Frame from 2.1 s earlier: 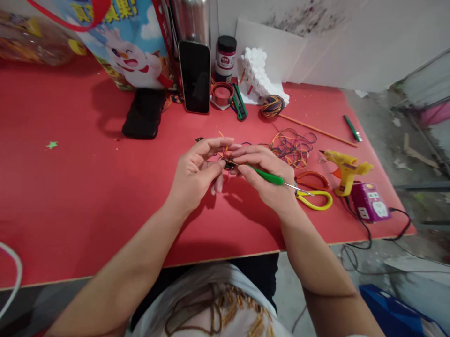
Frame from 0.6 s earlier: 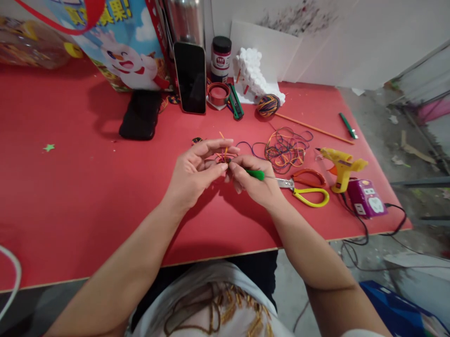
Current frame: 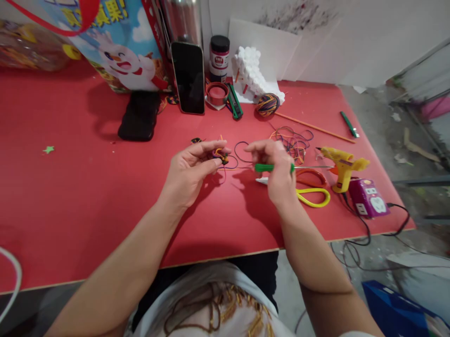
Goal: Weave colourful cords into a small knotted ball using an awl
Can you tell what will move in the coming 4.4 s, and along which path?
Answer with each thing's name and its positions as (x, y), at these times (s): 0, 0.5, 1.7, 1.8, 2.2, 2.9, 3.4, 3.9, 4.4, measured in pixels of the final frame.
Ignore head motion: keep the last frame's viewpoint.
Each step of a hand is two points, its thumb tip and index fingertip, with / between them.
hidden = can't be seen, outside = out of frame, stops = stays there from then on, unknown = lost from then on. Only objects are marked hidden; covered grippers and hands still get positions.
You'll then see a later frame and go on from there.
green-handled awl: (273, 168) (272, 174) (267, 178) (265, 182) (260, 182) (270, 177) (260, 182) stops
small knotted cord ball: (221, 156) (222, 159) (225, 162) (225, 161) (226, 162) (231, 164) (231, 166) (225, 159) (225, 158)
left hand: (225, 161)/(224, 143) (226, 163)/(226, 144) (226, 163)/(229, 146) (226, 162)/(228, 145) (227, 162)/(226, 142) (219, 161)/(224, 165) (230, 162)/(230, 155) (233, 166)/(225, 150) (231, 163)/(222, 146)
right hand: (275, 138)/(245, 155) (247, 155)/(244, 167) (240, 162)/(235, 162) (236, 166)/(232, 161) (234, 171)/(230, 169) (238, 168)/(236, 168) (233, 172)/(232, 169) (234, 170)/(233, 166) (235, 169)/(229, 164)

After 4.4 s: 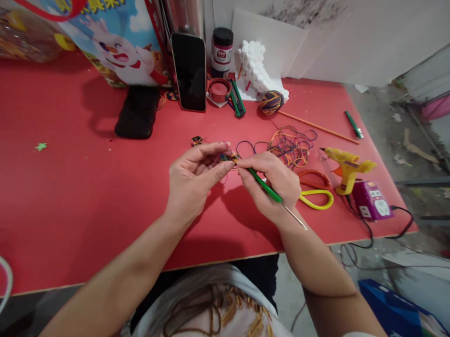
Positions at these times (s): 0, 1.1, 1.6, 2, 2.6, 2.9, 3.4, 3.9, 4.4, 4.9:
green-handled awl: (266, 186) (256, 190) (253, 186) (251, 182) (261, 182) (252, 190) (273, 167) (274, 176) (264, 178) (263, 180)
small knotted cord ball: (229, 159) (227, 156) (225, 157) (224, 158) (225, 158) (225, 159) (237, 157) (235, 171) (224, 158) (219, 156)
left hand: (235, 164)/(226, 147) (229, 158)/(224, 141) (233, 163)/(225, 141) (231, 161)/(222, 140) (231, 163)/(223, 134) (235, 167)/(229, 138) (223, 151)/(215, 131) (233, 162)/(231, 159) (235, 162)/(227, 147) (232, 162)/(223, 143)
right hand: (240, 171)/(235, 167) (239, 179)/(227, 171) (237, 172)/(229, 161) (232, 177)/(230, 161) (240, 175)/(235, 162) (237, 178)/(229, 168) (250, 161)/(244, 155) (245, 173)/(240, 168) (239, 172)/(233, 167) (242, 171)/(234, 165)

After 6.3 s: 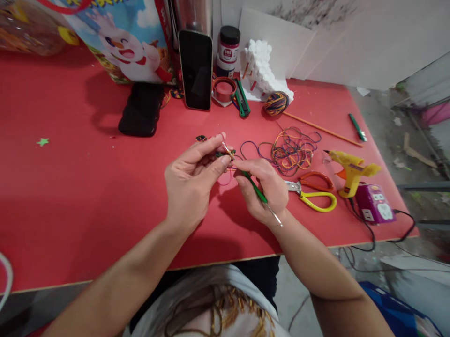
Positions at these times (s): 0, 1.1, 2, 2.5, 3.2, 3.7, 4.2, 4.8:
green-handled awl: (256, 188) (266, 182) (298, 186) (302, 182) (292, 172) (279, 172) (283, 168) (282, 168)
small knotted cord ball: (224, 156) (230, 159) (236, 168) (240, 182) (242, 190) (243, 168) (247, 164) (246, 164)
left hand: (232, 159)/(225, 136) (236, 161)/(231, 141) (246, 173)/(243, 155) (246, 188)/(251, 175) (246, 191)/(254, 182) (250, 171)/(245, 154) (250, 163)/(247, 151) (248, 162)/(240, 146)
right hand: (237, 179)/(232, 166) (246, 175)/(239, 166) (273, 172)/(264, 177) (278, 173)/(270, 184) (279, 171)/(275, 178) (265, 163)/(258, 163) (262, 165)/(258, 157) (258, 167)/(255, 158)

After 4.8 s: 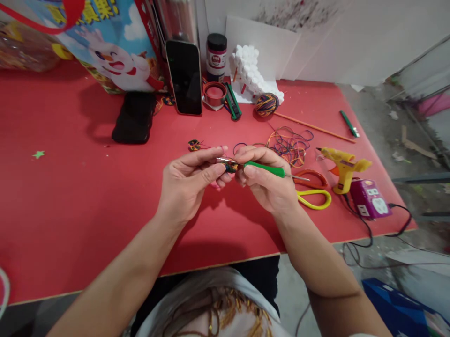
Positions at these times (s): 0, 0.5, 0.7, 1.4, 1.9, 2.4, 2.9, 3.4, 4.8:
green-handled awl: (266, 168) (265, 180) (266, 176) (266, 180) (271, 168) (270, 166) (272, 169) (283, 163) (268, 171)
small knotted cord ball: (231, 167) (228, 168) (229, 166) (224, 164) (227, 168) (236, 174) (236, 177) (248, 168) (228, 173)
left hand: (233, 165)/(226, 150) (231, 166)/(224, 152) (229, 165)/(222, 148) (229, 164)/(223, 148) (223, 156)/(227, 155) (228, 164)/(223, 161) (216, 160)/(224, 159) (222, 173)/(231, 181) (223, 164)/(233, 159)
right hand: (243, 169)/(241, 160) (239, 175)/(234, 164) (243, 170)/(237, 158) (246, 173)/(232, 163) (244, 166)/(241, 161) (249, 168)/(238, 165) (250, 170)/(239, 166) (263, 160)/(253, 158) (243, 170)/(237, 164)

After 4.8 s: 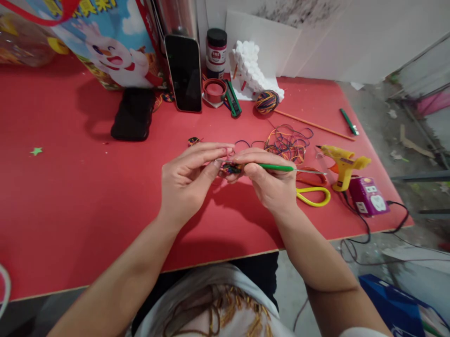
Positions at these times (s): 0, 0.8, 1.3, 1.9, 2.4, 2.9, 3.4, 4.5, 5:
green-handled awl: (270, 167) (259, 173) (260, 180) (265, 177) (266, 172) (264, 176) (266, 176) (260, 177) (261, 179)
small knotted cord ball: (229, 169) (227, 165) (225, 163) (220, 158) (223, 158) (221, 160) stops
left hand: (224, 161)/(235, 155) (226, 159)/(225, 148) (227, 162)/(223, 145) (231, 167)/(226, 141) (231, 168)/(228, 142) (228, 167)/(227, 144) (230, 168)/(224, 144) (226, 164)/(222, 149) (227, 165)/(223, 147)
right hand: (245, 166)/(238, 160) (236, 170)/(229, 160) (242, 175)/(227, 162) (245, 170)/(235, 160) (246, 168)/(237, 157) (243, 172)/(235, 161) (244, 173)/(235, 160) (240, 172)/(232, 160) (239, 176)/(230, 168)

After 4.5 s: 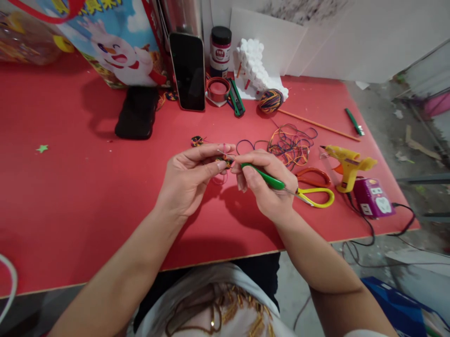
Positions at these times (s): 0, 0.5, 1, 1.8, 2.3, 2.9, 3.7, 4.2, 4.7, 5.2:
green-handled awl: (264, 177) (265, 179) (267, 178) (270, 180) (268, 180) (245, 202) (239, 217) (246, 194) (263, 190) (280, 179)
small knotted cord ball: (227, 163) (227, 162) (229, 164) (231, 167) (231, 167) (213, 173) (210, 179) (214, 168) (229, 172) (234, 169)
left hand: (230, 164)/(226, 148) (231, 165)/(227, 146) (234, 164)/(228, 147) (236, 165)/(229, 145) (235, 161)/(230, 148) (216, 155)/(212, 159) (213, 160)/(209, 167) (216, 152)/(213, 157) (234, 169)/(230, 154) (242, 186)/(244, 157)
right hand: (244, 171)/(236, 160) (243, 176)/(234, 168) (245, 174)/(237, 166) (248, 172)/(239, 167) (244, 173)/(238, 162) (238, 182)/(235, 163) (233, 197)/(235, 206) (228, 188)/(227, 162) (238, 183)/(237, 171) (248, 179)/(247, 171)

